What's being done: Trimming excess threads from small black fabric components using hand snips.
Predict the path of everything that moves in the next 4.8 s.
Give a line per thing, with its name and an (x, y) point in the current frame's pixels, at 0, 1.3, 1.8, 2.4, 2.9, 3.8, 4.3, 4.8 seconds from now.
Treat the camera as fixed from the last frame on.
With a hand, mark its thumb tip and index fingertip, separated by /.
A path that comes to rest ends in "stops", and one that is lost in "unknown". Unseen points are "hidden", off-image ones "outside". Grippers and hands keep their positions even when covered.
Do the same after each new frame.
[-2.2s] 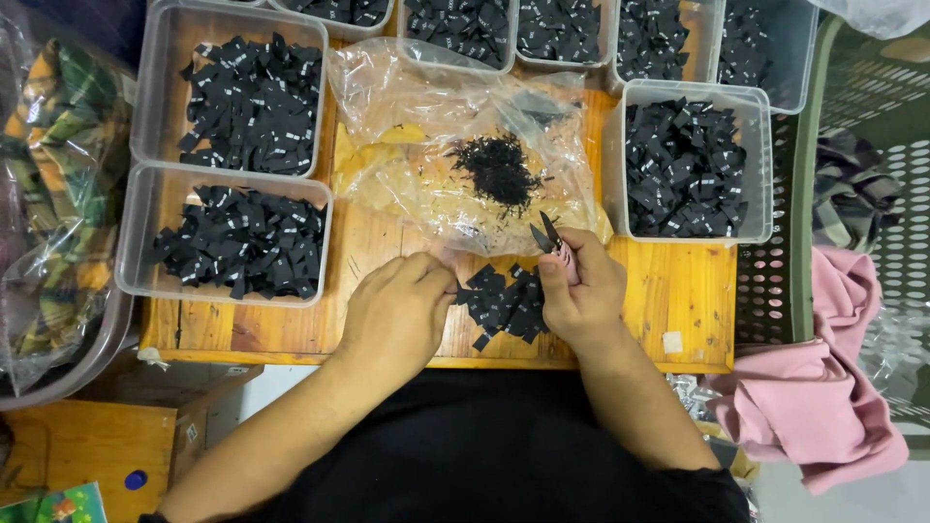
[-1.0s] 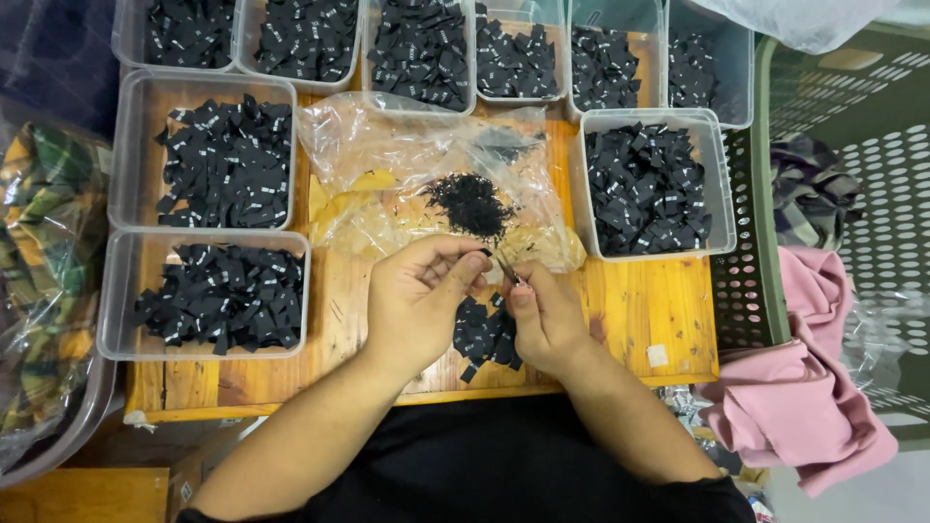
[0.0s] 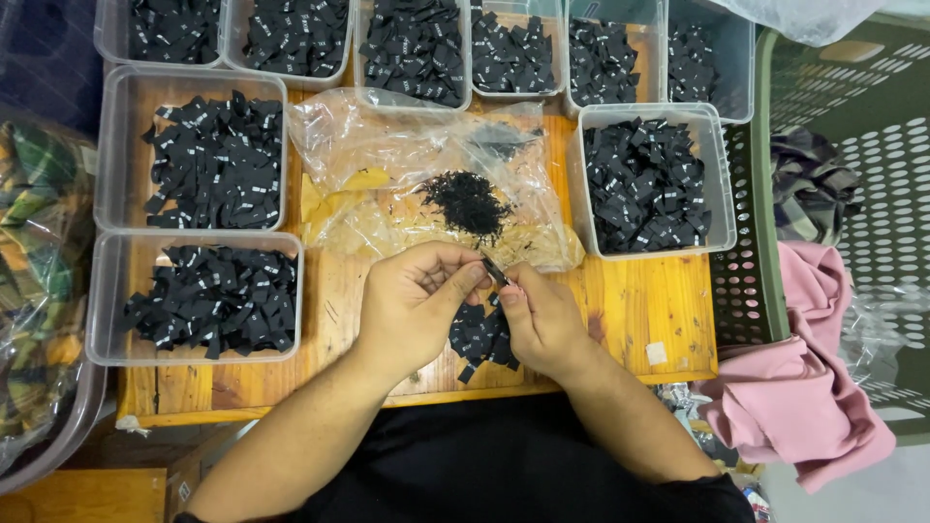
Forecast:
small black fabric label: (484, 261) (480, 260) (480, 261) (478, 250) (471, 247) (473, 252) (474, 257) (478, 258)
left hand: (478, 267)/(485, 258) (475, 265)/(481, 258) (476, 269)/(483, 265) (467, 257)/(478, 246) (463, 253)/(469, 238) (473, 262)/(479, 247) (476, 263)/(478, 257) (479, 265)/(480, 255)
right hand: (508, 286)/(499, 293) (511, 278)/(502, 298) (509, 280)/(500, 298) (528, 270)/(506, 299) (504, 285)/(497, 268) (498, 288)/(490, 303) (493, 290)/(489, 307) (527, 279)/(484, 300)

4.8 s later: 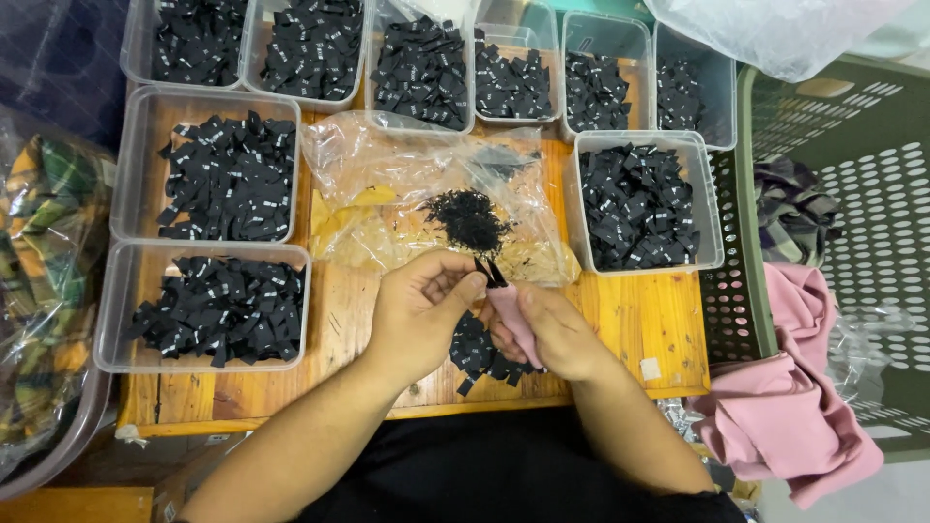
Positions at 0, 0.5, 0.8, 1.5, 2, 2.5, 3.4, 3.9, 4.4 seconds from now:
pink-handled thread snips: (507, 305) (514, 311) (531, 299) (528, 302) (523, 300) (518, 289) (505, 295) stops
small black fabric label: (480, 269) (484, 276) (477, 268) (470, 265) (461, 262) (457, 255) (466, 260) stops
left hand: (480, 276)/(481, 266) (488, 286)/(492, 273) (474, 270)/(479, 256) (472, 271)/(465, 255) (458, 265)/(460, 251) (455, 264)/(449, 240) (460, 265)/(461, 252) (462, 265)/(468, 263) (462, 268)/(469, 265)
right hand: (525, 290)/(483, 310) (531, 286)/(490, 331) (548, 277)/(506, 308) (537, 284)/(500, 294) (530, 279)/(496, 302) (520, 287)/(500, 309) (499, 297)/(497, 296) stops

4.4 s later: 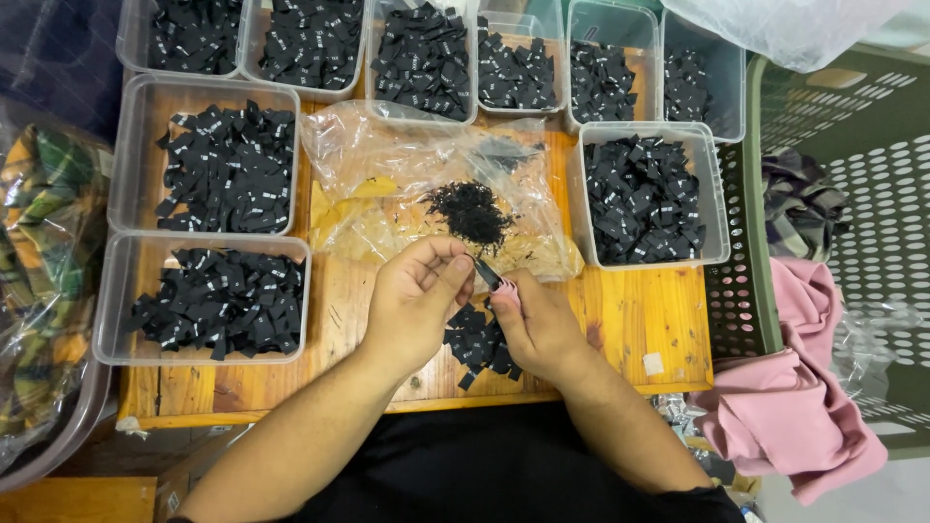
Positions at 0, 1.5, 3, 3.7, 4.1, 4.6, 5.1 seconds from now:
pink-handled thread snips: (506, 291) (514, 287) (530, 274) (524, 279) (518, 285) (514, 288) (513, 293)
left hand: (464, 263)/(472, 259) (468, 261)/(471, 232) (476, 271)/(472, 266) (477, 274)/(468, 246) (458, 257)/(470, 251) (466, 265)/(473, 254) (472, 269)/(481, 260)
right hand: (497, 295)/(496, 291) (508, 287)/(501, 287) (539, 269)/(509, 293) (534, 274)/(505, 299) (524, 283)/(502, 306) (520, 285)/(498, 304) (511, 294)/(498, 304)

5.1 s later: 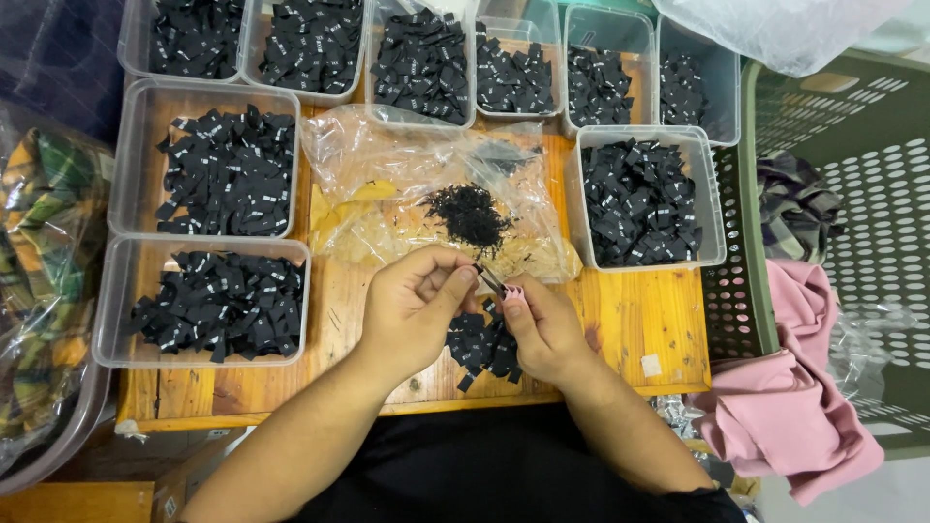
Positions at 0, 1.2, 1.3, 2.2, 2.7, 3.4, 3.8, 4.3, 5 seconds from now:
pink-handled thread snips: (510, 295) (510, 296) (510, 296) (507, 295) (508, 293) (521, 280) (518, 278) (535, 292) (548, 280)
small black fabric label: (477, 267) (480, 273) (480, 272) (480, 273) (480, 271) (471, 266) (473, 265) (493, 283) (503, 280)
left hand: (470, 271)/(478, 262) (476, 278)/(484, 271) (477, 276)/(485, 272) (481, 277)/(487, 282) (474, 276)/(483, 279) (448, 260)/(476, 257) (455, 266)/(477, 255) (483, 298)/(493, 257) (488, 290)/(493, 282)
right hand: (508, 296)/(496, 307) (508, 297)/(500, 306) (508, 298)/(500, 307) (503, 300)/(501, 308) (503, 298)/(503, 308) (528, 275)/(514, 308) (515, 280)/(509, 291) (497, 289)/(502, 281) (517, 281)/(514, 275)

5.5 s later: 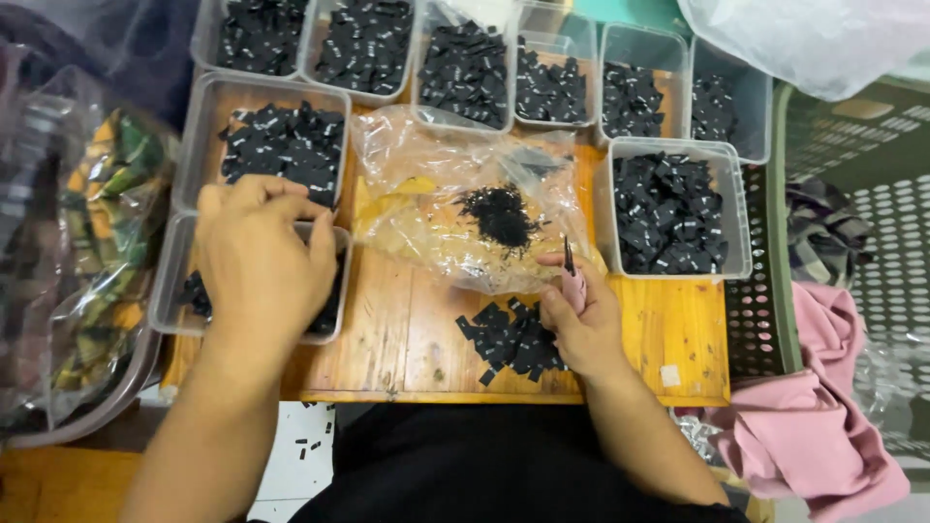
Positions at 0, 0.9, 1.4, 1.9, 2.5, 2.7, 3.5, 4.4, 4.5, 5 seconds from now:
pink-handled thread snips: (573, 285) (576, 277) (577, 281) (585, 279) (580, 283) (567, 286) (568, 292) (544, 289) (542, 288) (536, 287)
small black fabric label: (465, 327) (465, 327) (465, 327) (465, 327) (466, 326) (483, 292) (526, 289) (502, 245) (505, 246) (510, 255)
right hand: (547, 289)/(544, 259) (552, 281)/(553, 253) (554, 285)/(559, 255) (559, 281)/(561, 259) (552, 286)/(550, 268) (538, 288)/(536, 275) (534, 288)/(535, 284) (547, 283)/(522, 306) stops

